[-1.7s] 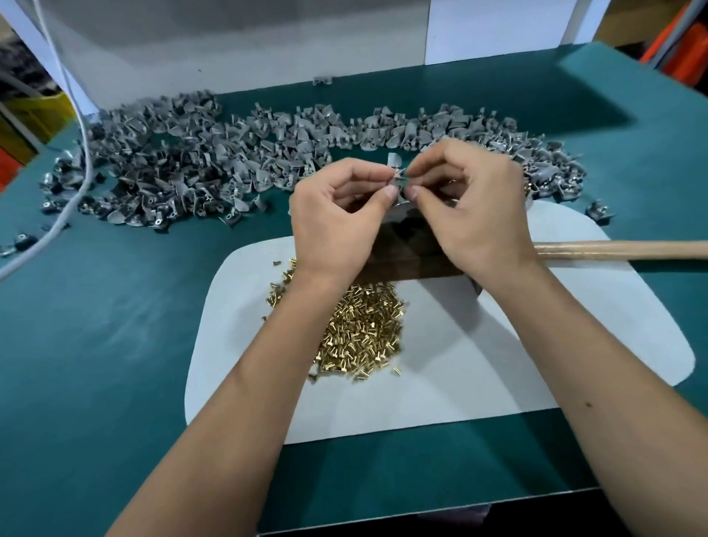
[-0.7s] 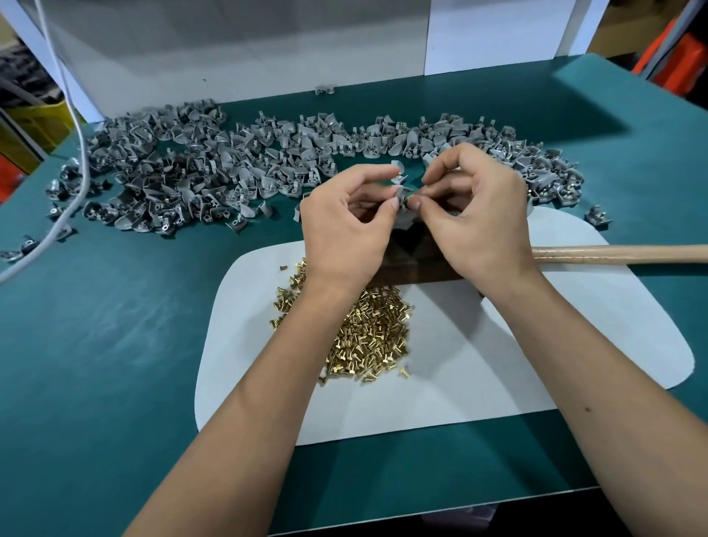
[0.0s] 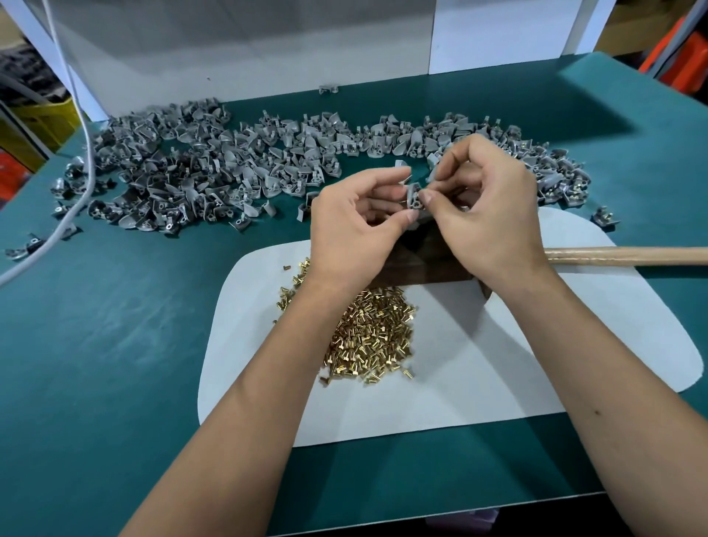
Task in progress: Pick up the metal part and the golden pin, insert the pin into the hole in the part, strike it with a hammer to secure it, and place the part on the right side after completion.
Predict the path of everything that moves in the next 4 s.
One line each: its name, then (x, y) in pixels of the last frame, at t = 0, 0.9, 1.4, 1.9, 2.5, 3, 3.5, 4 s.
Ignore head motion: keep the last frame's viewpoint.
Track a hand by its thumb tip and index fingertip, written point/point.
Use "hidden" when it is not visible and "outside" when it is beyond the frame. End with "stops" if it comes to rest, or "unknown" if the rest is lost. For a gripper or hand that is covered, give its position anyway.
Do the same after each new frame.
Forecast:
hammer with wooden handle: (592, 257) (592, 257) (592, 257) (592, 257) (592, 257) (499, 189) (444, 185) (442, 168)
small gray metal part: (414, 197) (412, 186) (407, 186) (406, 188) (417, 228) stops
small golden pin: (417, 198) (417, 188) (412, 189) (409, 191) (415, 226) stops
left hand: (410, 217)/(404, 178) (409, 206)/(404, 174) (404, 205)/(402, 169) (404, 209)/(400, 177) (405, 233)/(404, 226) stops
right hand: (428, 194)/(441, 178) (429, 183)/(420, 178) (426, 186)/(418, 183) (424, 189)/(421, 190) (494, 238)/(496, 240) (509, 193)/(508, 201) (457, 183)/(467, 214) (452, 168)/(460, 188)

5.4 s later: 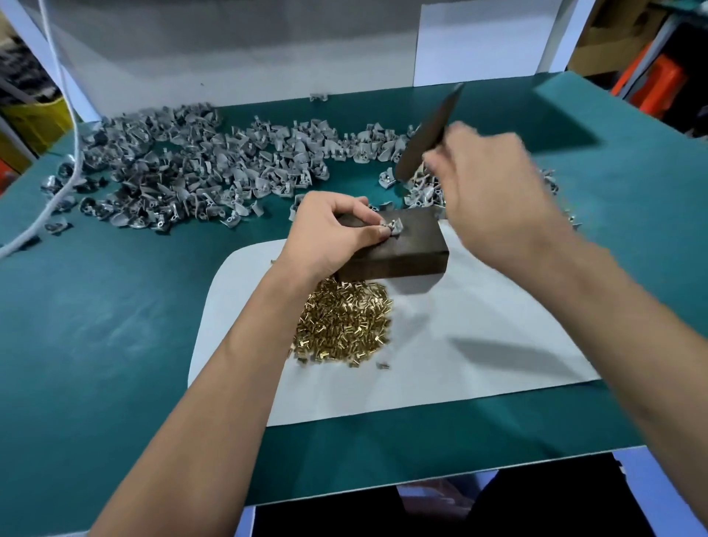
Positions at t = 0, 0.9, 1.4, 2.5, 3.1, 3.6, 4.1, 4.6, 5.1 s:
hammer with wooden handle: (427, 134) (554, 253) stops
small gray metal part: (395, 227) (399, 229) (411, 198) hidden hidden hidden hidden hidden hidden
small gray metal part: hidden hidden hidden (285, 218) (304, 192) (353, 173) (377, 184) (359, 185) (347, 139)
small golden pin: hidden hidden hidden hidden (368, 199) (389, 182) (388, 182) (399, 183) (424, 165)
left hand: (388, 235)/(386, 223) (387, 232)/(391, 226) (322, 202)/(325, 199) (297, 226)/(300, 219) (294, 194)/(313, 182) (357, 187)/(353, 164) (376, 203)/(377, 175) (363, 200)/(354, 180) (348, 136)/(350, 132)
right hand: (422, 161)/(431, 172) (441, 224)/(435, 223) (413, 189)/(439, 205) (265, 360)/(275, 361) (382, 194)/(370, 191) (399, 184)/(392, 171) (395, 180)/(404, 156) (408, 188)/(393, 169) (438, 170)/(422, 148)

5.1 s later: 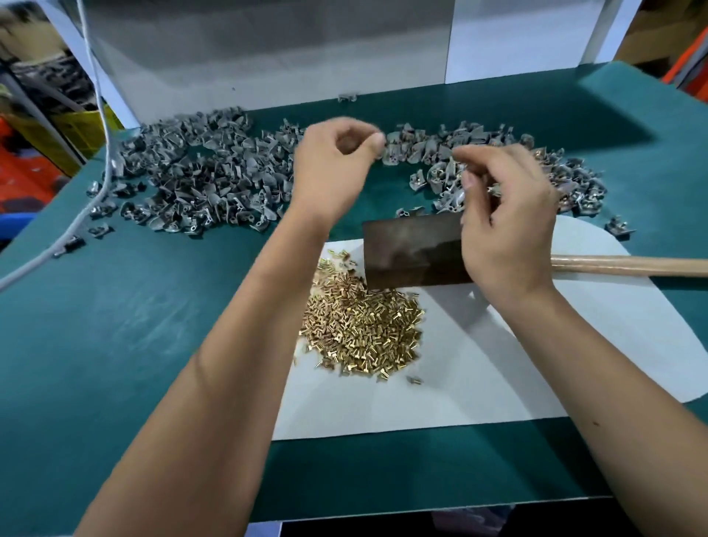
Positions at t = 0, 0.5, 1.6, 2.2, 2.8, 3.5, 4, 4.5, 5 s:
small gray metal part: hidden (325, 234) (408, 198) (414, 206) (414, 201) (426, 196) (427, 201) (426, 201) (428, 207)
small golden pin: (461, 168) (446, 184) (419, 198) (422, 207) (423, 204) (433, 194) (433, 202) stops
left hand: (380, 139)/(382, 134) (311, 240)/(325, 234) (421, 221)/(408, 192) (421, 233)/(409, 203) (419, 227)/(409, 195) (428, 215)/(419, 192) (428, 222)/(421, 206) (425, 224)/(418, 209) (424, 210)/(423, 203)
right hand: (477, 174)/(459, 151) (462, 182)/(446, 170) (423, 199)/(424, 175) (430, 210)/(424, 193) (430, 203)/(435, 183) (444, 190)/(440, 190) (445, 200)/(442, 200) (443, 199)/(437, 199) (470, 183)/(471, 201)

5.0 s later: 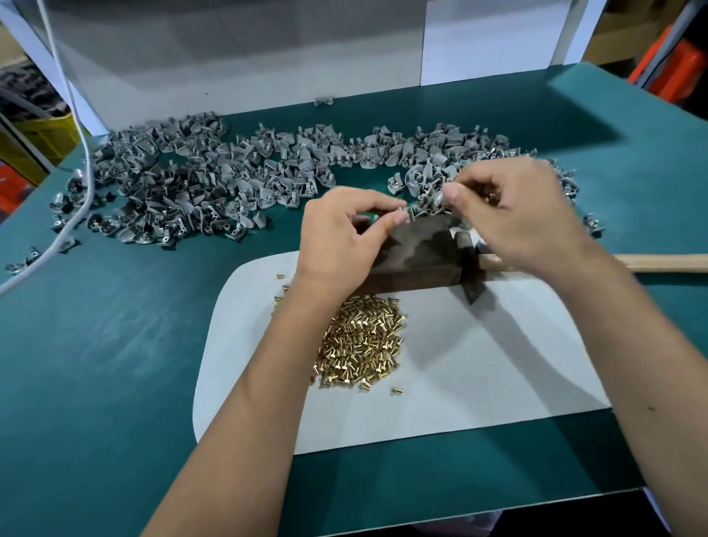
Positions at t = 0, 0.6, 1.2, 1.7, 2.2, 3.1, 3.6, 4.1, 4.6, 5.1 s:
hammer with wooden handle: (625, 262) (483, 232) (461, 117) (427, 191) (431, 135) (419, 162) (500, 205) (492, 227) (497, 241) (497, 241)
small gray metal part: (405, 211) (404, 233) (404, 233) (403, 237) (404, 234) (402, 234) (403, 231) (404, 235) (400, 209) (385, 149)
small golden pin: (407, 209) (403, 231) (403, 231) (403, 231) (403, 232) (401, 232) (402, 229) (406, 230) hidden hidden
left hand: (401, 215)/(400, 208) (395, 241)/(390, 234) (395, 241)/(393, 236) (393, 244)/(392, 237) (394, 242)/(391, 234) (393, 242)/(392, 235) (396, 239)/(396, 235) (393, 234)/(398, 239) (373, 206)/(376, 218) (304, 191)/(312, 203)
right hand: (445, 187)/(446, 205) (496, 235)/(494, 226) (453, 144)/(464, 178) (426, 204)/(453, 232) (432, 154)/(452, 184) (423, 168)/(450, 195) (505, 221)/(533, 242) (486, 255)/(521, 259) (399, 214)/(400, 203) (379, 165)/(379, 152)

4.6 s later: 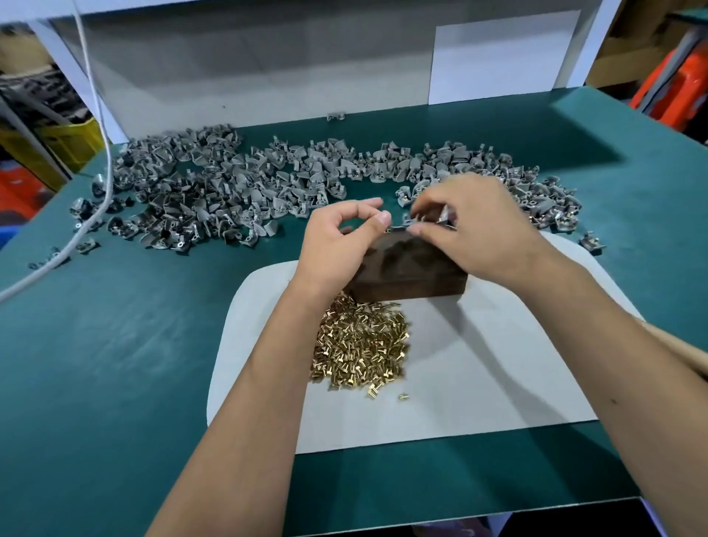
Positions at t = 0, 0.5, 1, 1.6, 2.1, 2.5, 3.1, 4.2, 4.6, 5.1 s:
small gray metal part: (408, 221) (395, 164) hidden hidden hidden hidden hidden hidden hidden hidden
small gray metal part: hidden hidden hidden hidden hidden hidden (342, 163) (371, 205) (393, 215) (395, 213)
left hand: (383, 218)/(385, 229) (317, 202)/(324, 214) (333, 187)/(329, 177) (340, 198)/(338, 188) (367, 174)/(360, 163) (353, 173)/(357, 177) (344, 160)/(344, 159) (376, 218)/(371, 181) (388, 230)/(385, 196) (391, 232)/(391, 200)
right hand: (408, 226)/(409, 216) (389, 179)/(388, 167) (397, 172)/(399, 166) (375, 184)/(382, 172) (401, 176)/(400, 159) (403, 171)/(414, 158) (398, 175)/(398, 167) (413, 211)/(411, 208) (410, 214)/(403, 203) (408, 213)/(413, 202)

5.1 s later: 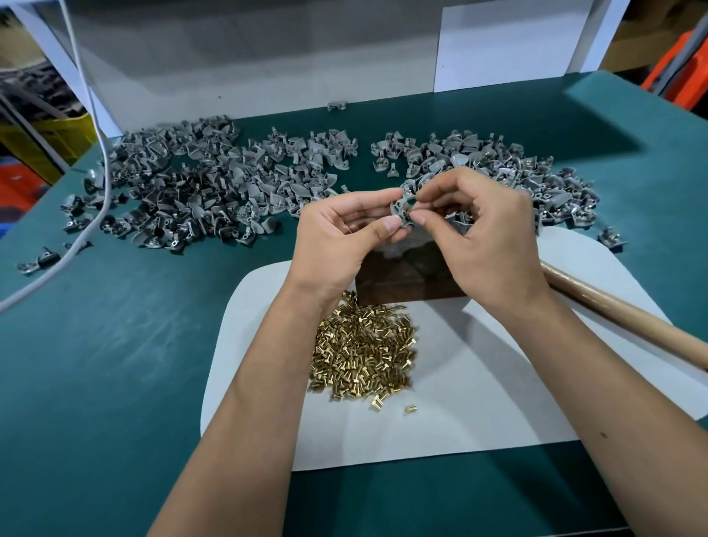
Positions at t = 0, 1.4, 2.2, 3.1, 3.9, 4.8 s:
hammer with wooden handle: (597, 301) (597, 301) (597, 301) (597, 301) (512, 240) (438, 207)
small gray metal part: (402, 209) (399, 209) (405, 209) (410, 222) (414, 246) (412, 247)
small golden pin: (410, 211) (405, 216) (409, 209) (413, 222) (416, 243) hidden
left hand: (396, 229)/(396, 195) (396, 228)/(395, 201) (406, 225)/(400, 207) (405, 234)/(411, 219) (406, 244)/(414, 238) (401, 255)/(404, 246)
right hand: (416, 209)/(421, 197) (415, 210)/(415, 198) (419, 204)/(415, 204) (427, 216)/(419, 216) (507, 261)/(543, 271) (433, 215)/(453, 235)

